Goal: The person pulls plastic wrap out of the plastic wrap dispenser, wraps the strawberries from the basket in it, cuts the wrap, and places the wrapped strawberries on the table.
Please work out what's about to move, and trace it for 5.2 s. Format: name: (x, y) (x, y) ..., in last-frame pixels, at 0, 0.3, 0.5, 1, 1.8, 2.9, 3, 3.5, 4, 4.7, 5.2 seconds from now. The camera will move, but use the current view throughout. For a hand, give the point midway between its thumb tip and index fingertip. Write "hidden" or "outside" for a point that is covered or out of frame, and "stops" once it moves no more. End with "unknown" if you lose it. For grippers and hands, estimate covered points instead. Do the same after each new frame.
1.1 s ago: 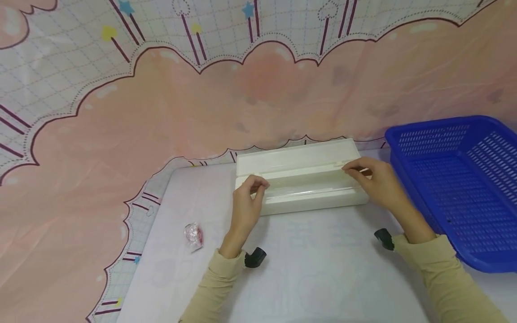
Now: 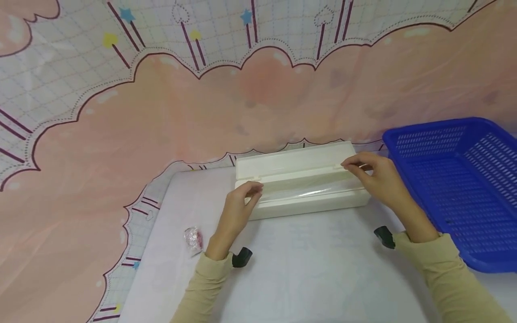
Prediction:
clear plastic wrap: (303, 182) (301, 183) (301, 181) (298, 180) (299, 176) (297, 169) (296, 168) (300, 164) (301, 161) (305, 162) (305, 162)
left hand: (257, 191) (253, 190) (249, 185) (243, 179) (240, 176) (230, 166) (230, 166) (225, 162) (221, 160) (216, 158) (214, 160)
right hand: (338, 165) (340, 165) (342, 163) (343, 161) (349, 151) (356, 140) (359, 138) (368, 132) (378, 125) (391, 120) (399, 115)

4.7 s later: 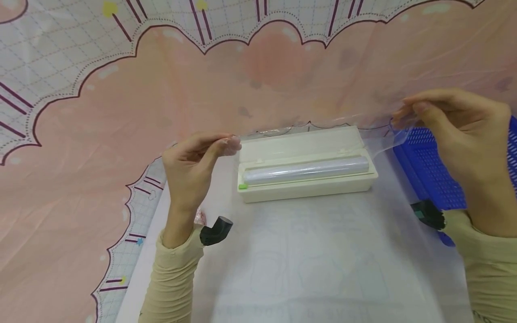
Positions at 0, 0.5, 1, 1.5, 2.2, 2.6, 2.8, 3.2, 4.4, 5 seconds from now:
clear plastic wrap: (315, 144) (316, 144) (319, 150) (323, 175) (321, 206) (320, 227) (319, 232) (317, 239) (315, 242) (315, 247)
left hand: (224, 139) (222, 141) (220, 151) (225, 176) (238, 216) (252, 240) (256, 246) (261, 253) (272, 273) (266, 288)
right hand: (406, 102) (416, 97) (425, 102) (417, 132) (392, 188) (380, 215) (375, 223) (365, 237) (350, 254) (353, 257)

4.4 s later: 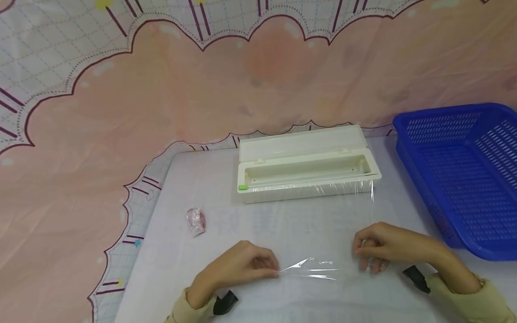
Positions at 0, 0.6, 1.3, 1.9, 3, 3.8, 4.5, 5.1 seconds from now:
left hand: (272, 276) (266, 291) (270, 287) (271, 284) (274, 275) (273, 276) unknown
right hand: (352, 257) (355, 260) (365, 272) (362, 269) (361, 268) (361, 257) (376, 238) (407, 216)

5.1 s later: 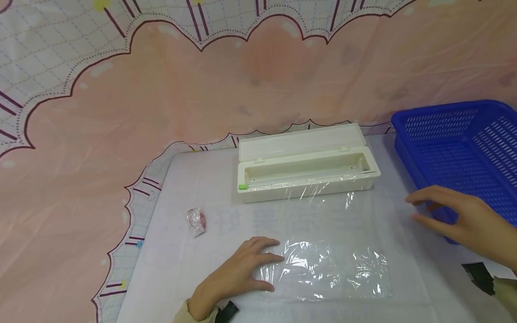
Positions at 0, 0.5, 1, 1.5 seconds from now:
right hand: (406, 213) (431, 198) (447, 188) (443, 200)

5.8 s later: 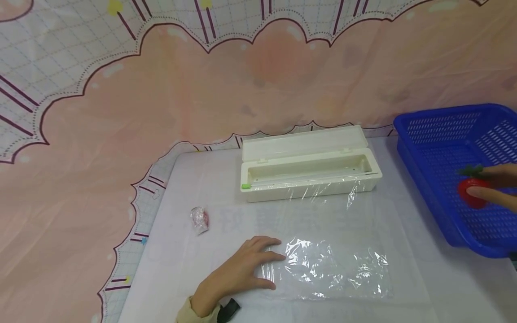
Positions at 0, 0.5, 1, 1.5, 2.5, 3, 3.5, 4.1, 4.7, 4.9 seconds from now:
red strawberry with green leaves: (473, 190) (443, 189) (406, 194) (371, 203) (328, 245) (320, 257) stops
right hand: (463, 177) (435, 181) (400, 192) (363, 203) (313, 248) (306, 261) (303, 263) (307, 253) (342, 265) (350, 275)

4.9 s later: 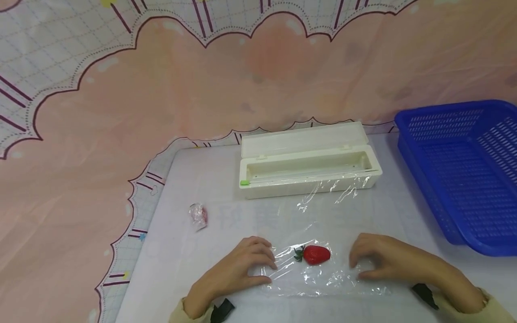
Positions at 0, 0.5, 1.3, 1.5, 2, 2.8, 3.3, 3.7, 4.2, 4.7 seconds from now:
clear plastic wrap: (320, 249) (318, 250) (317, 249) (317, 249) (315, 249) (312, 244) (311, 242) (310, 240) stops
left hand: (268, 276) (264, 286) (259, 290) (258, 288) (255, 283) (251, 258) (253, 245) (254, 241) stops
right hand: (348, 273) (358, 284) (367, 287) (365, 285) (367, 282) (362, 250) (354, 239) stops

